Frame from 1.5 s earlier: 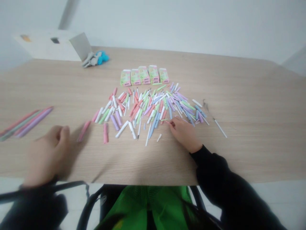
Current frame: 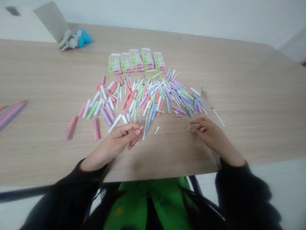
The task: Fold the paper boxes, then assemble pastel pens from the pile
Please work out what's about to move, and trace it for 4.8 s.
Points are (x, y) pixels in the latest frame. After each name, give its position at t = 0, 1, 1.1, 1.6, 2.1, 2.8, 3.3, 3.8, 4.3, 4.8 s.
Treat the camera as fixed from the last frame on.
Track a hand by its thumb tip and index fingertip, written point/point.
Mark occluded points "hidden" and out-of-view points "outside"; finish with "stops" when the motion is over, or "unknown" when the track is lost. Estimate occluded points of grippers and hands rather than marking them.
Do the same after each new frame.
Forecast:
small pink pen plunger: (141, 128) (146, 133) (147, 132) (148, 133) (149, 134) (148, 135) (148, 135) (149, 134) (148, 135) (145, 135)
small white pen ratchet piece: (190, 127) (152, 132) (153, 131) (153, 132) (153, 132) (152, 133) (151, 134) hidden hidden hidden
left hand: (143, 130)/(140, 139) (148, 132)/(146, 141) (148, 132)/(146, 141) (148, 133)/(148, 141) (148, 133)/(147, 143) (148, 134)/(147, 143) (148, 135)/(146, 145) (148, 135)/(150, 142) (148, 136)/(151, 130) (148, 132)/(148, 140)
right hand: (194, 129)/(190, 126) (155, 131)/(152, 134) (156, 130)/(153, 133) (157, 131)/(153, 133) (157, 132)/(154, 134) (157, 133)/(153, 136) (156, 134)/(153, 136) (153, 135)/(148, 135) (154, 137)/(144, 135) (147, 143)/(137, 132)

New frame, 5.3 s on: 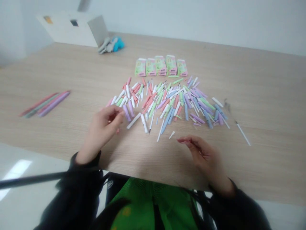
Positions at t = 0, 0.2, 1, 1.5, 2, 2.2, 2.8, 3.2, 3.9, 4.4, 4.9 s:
pink pen barrel: (118, 124) (117, 125) (129, 129) (163, 142) (162, 136) (168, 124) (167, 122) (165, 118) (160, 113) (157, 112) (103, 105)
small pink pen plunger: (181, 141) (177, 145) (176, 142) (185, 130) (190, 115) (190, 98) (177, 110) hidden hidden hidden (172, 113)
small white pen ratchet piece: hidden hidden hidden (175, 134) (180, 122) (182, 105) hidden hidden hidden hidden hidden
left hand: (127, 114)/(126, 119) (118, 116)/(116, 122) (134, 125)/(130, 130) (161, 141)/(164, 139) (164, 129)/(167, 142) (169, 118)/(171, 130) (169, 118)/(171, 126) (166, 115)/(170, 122) (156, 108)/(154, 110) (147, 105)/(146, 109) (97, 109)/(97, 107)
right hand: (184, 143)/(178, 141) (182, 147)/(176, 146) (179, 143)/(175, 143) (183, 130)/(188, 124) (187, 114)/(193, 111) (190, 98)/(195, 96) (178, 108)/(174, 108) (174, 114)/(170, 105) (171, 113)/(168, 112) (169, 114)/(168, 113) (172, 112)/(171, 113)

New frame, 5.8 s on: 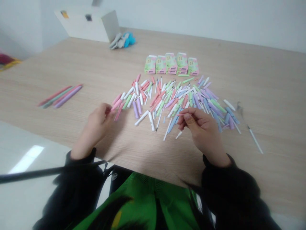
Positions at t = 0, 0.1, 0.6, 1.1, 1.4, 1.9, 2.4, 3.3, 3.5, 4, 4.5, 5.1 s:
pink pen barrel: (114, 108) (132, 109) (167, 122) (171, 120) (166, 120) (145, 110) (141, 112) (146, 116) (147, 117) (151, 121) (156, 125) (157, 126)
white pen refill: hidden hidden (169, 134) (169, 134) (169, 134) (169, 134) (167, 129) (173, 131) (173, 131) (176, 133) hidden (169, 128)
left hand: (116, 112)/(116, 114) (131, 114)/(132, 118) (160, 125)/(162, 130) (171, 126)/(170, 131) (168, 122)/(167, 129) (146, 117)/(151, 118) (142, 118)/(147, 123) (149, 121)/(149, 128) (150, 122)/(150, 128) (153, 126)/(156, 130) (157, 130)/(160, 135) (164, 122)/(158, 135)
right hand: (182, 114)/(179, 115) (184, 113)/(180, 115) (185, 119)/(178, 119) (181, 122)/(171, 108) (178, 120)/(172, 108) (196, 117)/(191, 114) (167, 126)/(171, 133) (179, 128)/(183, 124) (175, 125)/(177, 122) (178, 119)/(180, 123) (192, 98)/(186, 106) (162, 119)/(169, 131)

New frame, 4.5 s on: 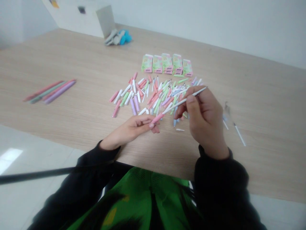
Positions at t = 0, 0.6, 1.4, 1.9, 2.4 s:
left hand: (156, 125)/(159, 130) (162, 118)/(156, 130) (159, 118)/(150, 133) (159, 121)/(150, 135) (158, 119)/(147, 135)
right hand: (190, 94)/(184, 101) (162, 113)/(168, 125) (199, 126)/(197, 126) (194, 126)/(193, 127) (233, 117)/(229, 114)

